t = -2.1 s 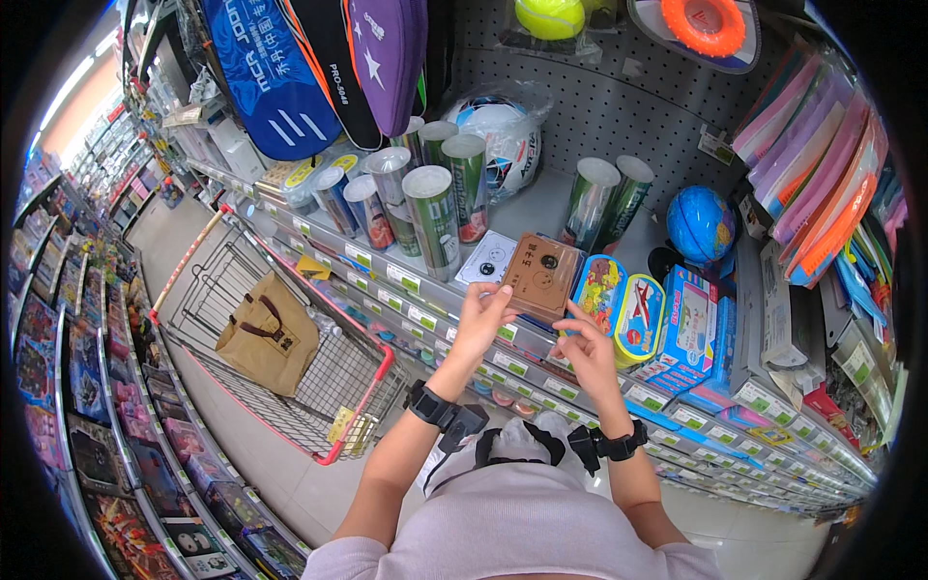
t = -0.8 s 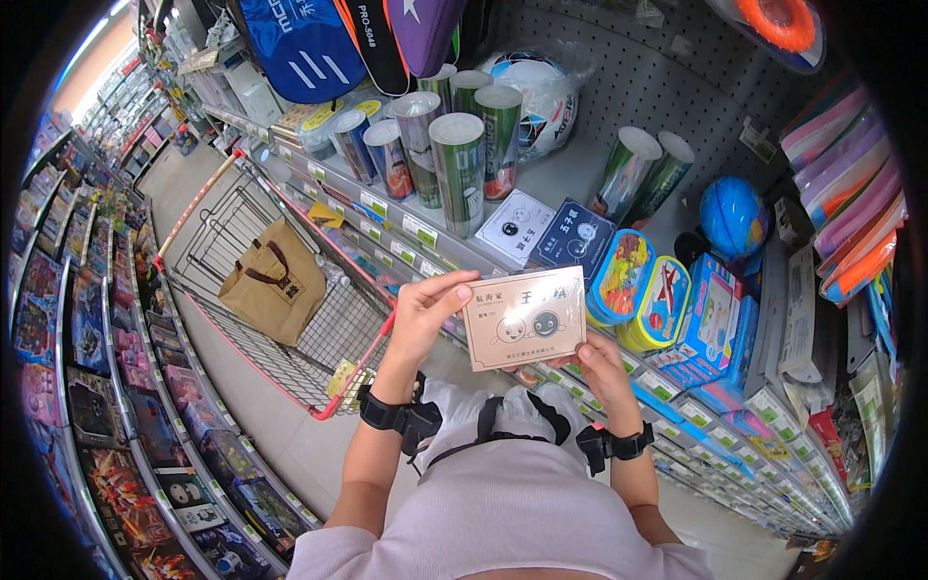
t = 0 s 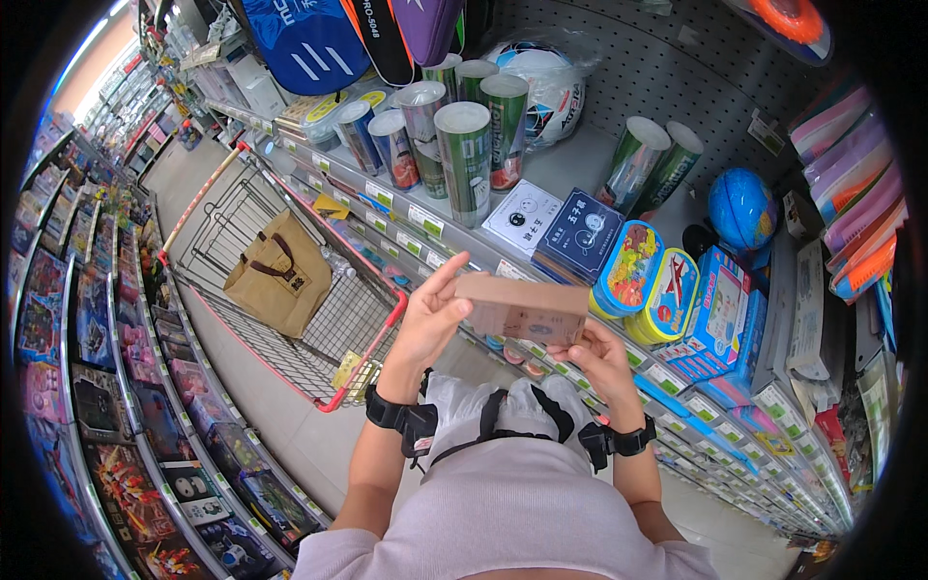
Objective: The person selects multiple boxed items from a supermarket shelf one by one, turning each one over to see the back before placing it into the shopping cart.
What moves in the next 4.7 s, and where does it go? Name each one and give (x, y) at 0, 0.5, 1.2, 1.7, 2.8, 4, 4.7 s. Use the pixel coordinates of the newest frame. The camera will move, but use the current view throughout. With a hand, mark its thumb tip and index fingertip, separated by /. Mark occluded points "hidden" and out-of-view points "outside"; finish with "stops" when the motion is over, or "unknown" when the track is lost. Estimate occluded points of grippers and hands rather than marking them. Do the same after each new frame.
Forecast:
pinkish-brown Gomoku box: (522, 310) (521, 316) (503, 321) (412, 317) (326, 303) (365, 329) (363, 306)
left hand: (465, 296)/(470, 259) (472, 320)/(479, 263) (451, 307)/(462, 286) (393, 347)/(405, 344) (347, 346)/(350, 349) (378, 357)/(374, 359) (446, 307)/(452, 308)
right hand: (573, 349)/(566, 319) (576, 351)/(577, 327) (557, 349)/(558, 315) (482, 309)/(479, 302) (358, 303)/(363, 296) (386, 338)/(391, 337) (480, 301)/(474, 286)

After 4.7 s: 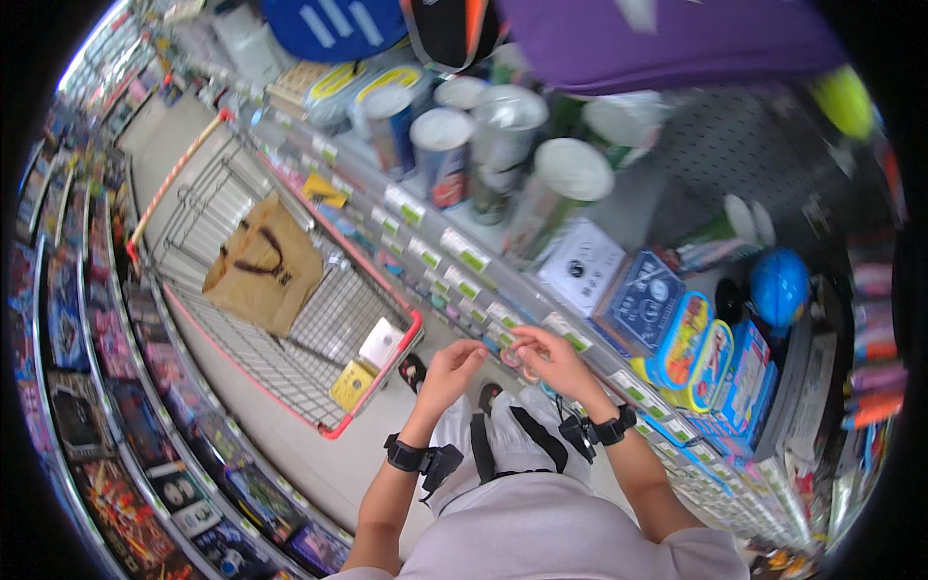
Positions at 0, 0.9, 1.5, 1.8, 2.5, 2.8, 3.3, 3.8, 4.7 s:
navy blue Gomoku box: (642, 300) (642, 300) (620, 305) (585, 341) (591, 359) (613, 380) (610, 407) (611, 368) (452, 365)
left hand: (481, 352)/(484, 349) (594, 320)/(585, 299) (575, 301)/(573, 282) (532, 313)/(538, 294) (546, 331)/(545, 302) (564, 395)/(563, 306) (572, 453)/(575, 326) (553, 402)/(562, 352) (466, 390)/(491, 399)
right hand: (523, 352)/(515, 332) (599, 376)/(625, 325) (605, 382)/(630, 326) (610, 372)/(625, 328) (606, 387)/(602, 355) (629, 379)/(646, 358) (631, 393)/(648, 379) (632, 393)/(629, 362) (533, 393)/(523, 383)

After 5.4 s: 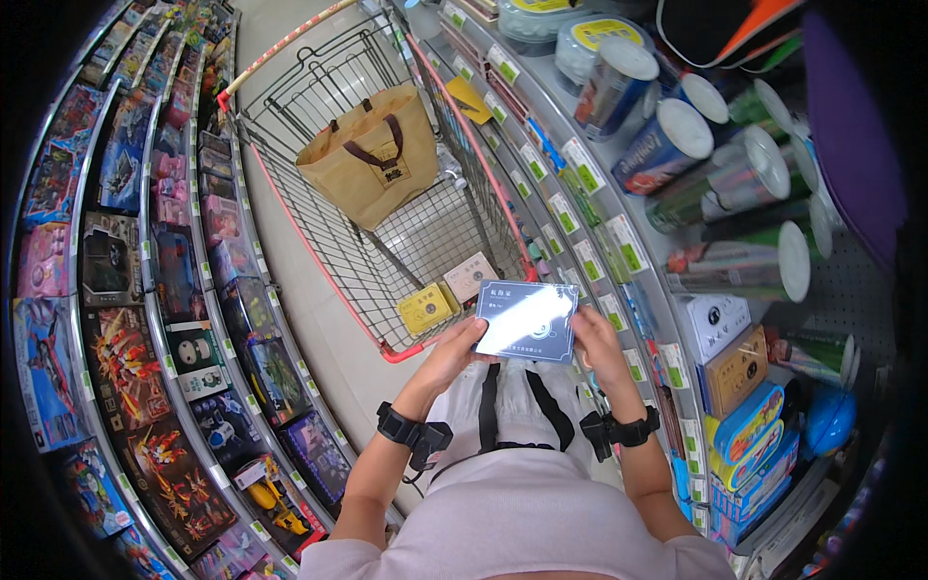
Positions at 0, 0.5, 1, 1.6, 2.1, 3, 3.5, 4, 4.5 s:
navy blue Gomoku box: (525, 320) (472, 256) (476, 283) stops
tan Gomoku box: (735, 371) (735, 371) (735, 371) (735, 371) (735, 371) (735, 371) (740, 359) (729, 374) (667, 407)
left hand: (480, 317)/(500, 326) (428, 277)/(431, 275) (445, 291)/(455, 292) (437, 270)/(447, 270) (549, 317)/(556, 306) (691, 381)/(699, 335) (712, 364)/(715, 341) (697, 368)/(702, 341) (643, 385)/(650, 362)
right hand: (579, 312)/(562, 311) (488, 265)/(496, 247) (490, 280)/(490, 267) (466, 249)/(463, 243) (643, 345)/(641, 329) (676, 429)/(699, 405) (671, 430)/(689, 406) (669, 434)/(711, 402) (678, 439)/(682, 412)

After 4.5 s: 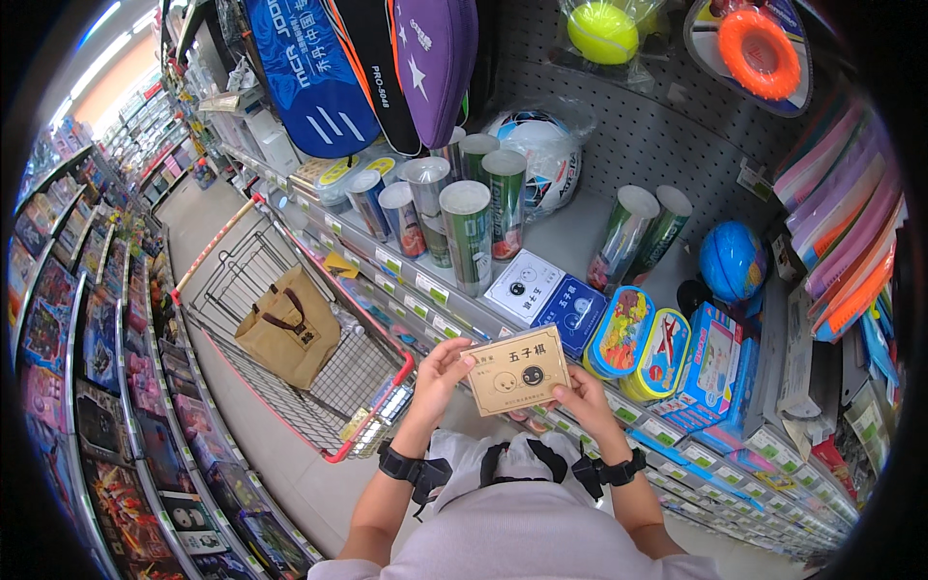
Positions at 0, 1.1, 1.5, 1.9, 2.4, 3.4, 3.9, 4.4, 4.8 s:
tan Gomoku box: (516, 370) (519, 366) (533, 354) (523, 360) (508, 380) (444, 392) (371, 369) (375, 371) (400, 401)
left hand: (470, 360)/(470, 344) (475, 371)/(474, 328) (482, 375)/(474, 339) (472, 373)/(472, 344) (476, 371)/(498, 364) (397, 397)/(448, 424) (349, 381)/(363, 374) (355, 393)/(358, 386) (386, 410)/(394, 413)
right hand: (554, 390)/(549, 372) (569, 392)/(559, 381) (576, 386)/(573, 362) (563, 390)/(561, 366) (529, 404)/(556, 344) (477, 367)/(474, 356) (405, 352)/(396, 338) (385, 370)/(385, 348) (408, 393)/(409, 388)

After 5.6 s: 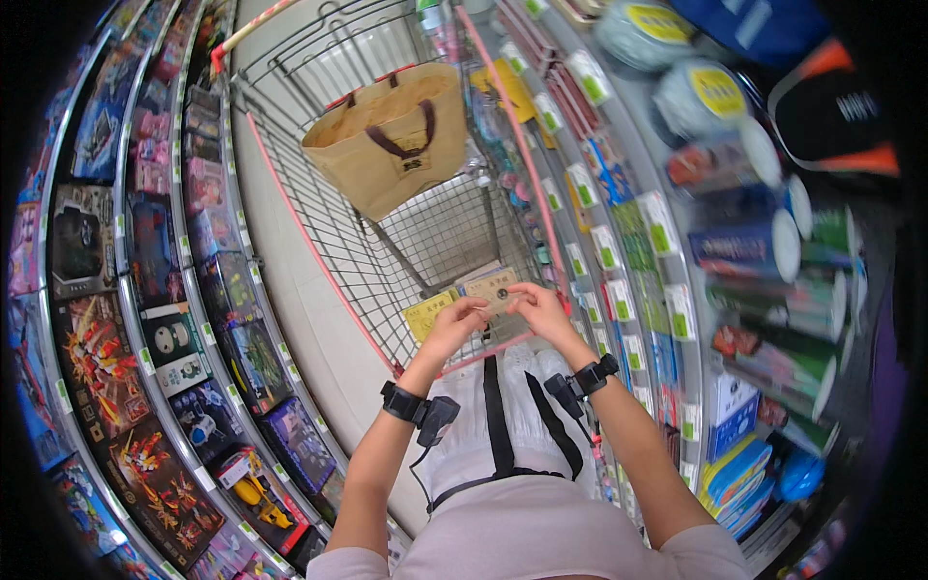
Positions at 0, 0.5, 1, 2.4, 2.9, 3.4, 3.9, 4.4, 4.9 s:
blue oval case with colorful lid: (737, 470) (737, 470) (737, 470) (708, 425) (626, 391) (601, 390) (621, 419) (619, 409) (572, 363)
left hand: (482, 314)/(487, 306) (610, 418)/(622, 405) (716, 467)/(718, 435) (670, 459)/(682, 425) (595, 396)/(593, 357) (542, 376)/(545, 346) (551, 426)/(564, 411) (552, 425)/(562, 393) (514, 360)/(519, 345)
right hand: (515, 299)/(509, 289) (669, 446)/(667, 432) (684, 498)/(707, 477) (667, 472)/(665, 466) (646, 417)/(642, 405) (657, 391)/(652, 363) (666, 419)/(673, 421) (660, 419)/(680, 397) (625, 382)/(629, 345)

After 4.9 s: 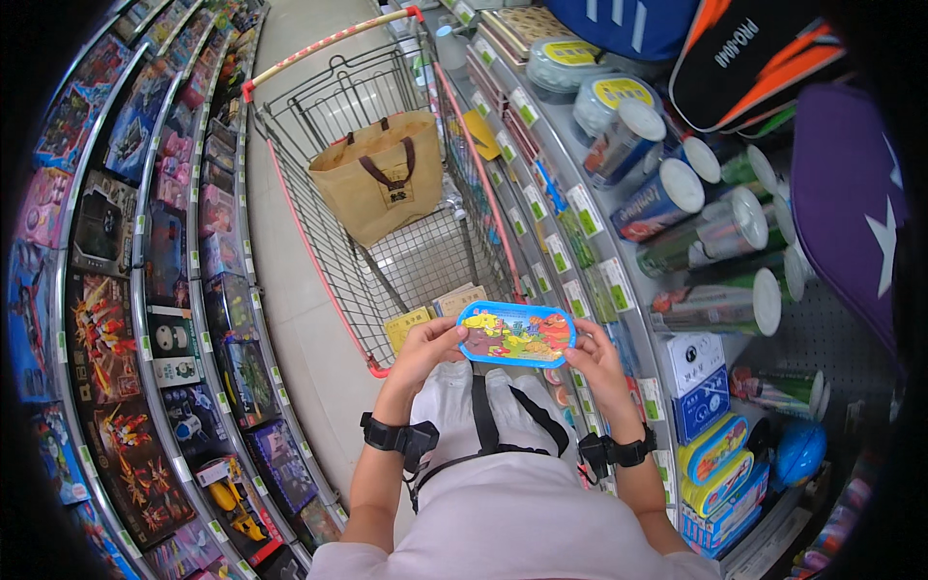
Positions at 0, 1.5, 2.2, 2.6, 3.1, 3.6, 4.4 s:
blue oval case with colorful lid: (515, 333) (415, 327) stops
blue oval case with colorful lid: (716, 448) (716, 448) (716, 448) (716, 448) (706, 453) (662, 474) (646, 490)
left hand: (462, 328)/(471, 323) (412, 337)/(416, 334) (588, 411)/(592, 402) (689, 449)/(685, 425) (666, 469)/(674, 442) (631, 449)/(635, 431) (603, 496)/(627, 439)
right hand: (566, 349)/(570, 320) (452, 317)/(451, 313) (622, 427)/(619, 412) (667, 479)/(670, 463) (666, 480)/(658, 466) (669, 482)/(661, 472) (652, 488)/(669, 472)

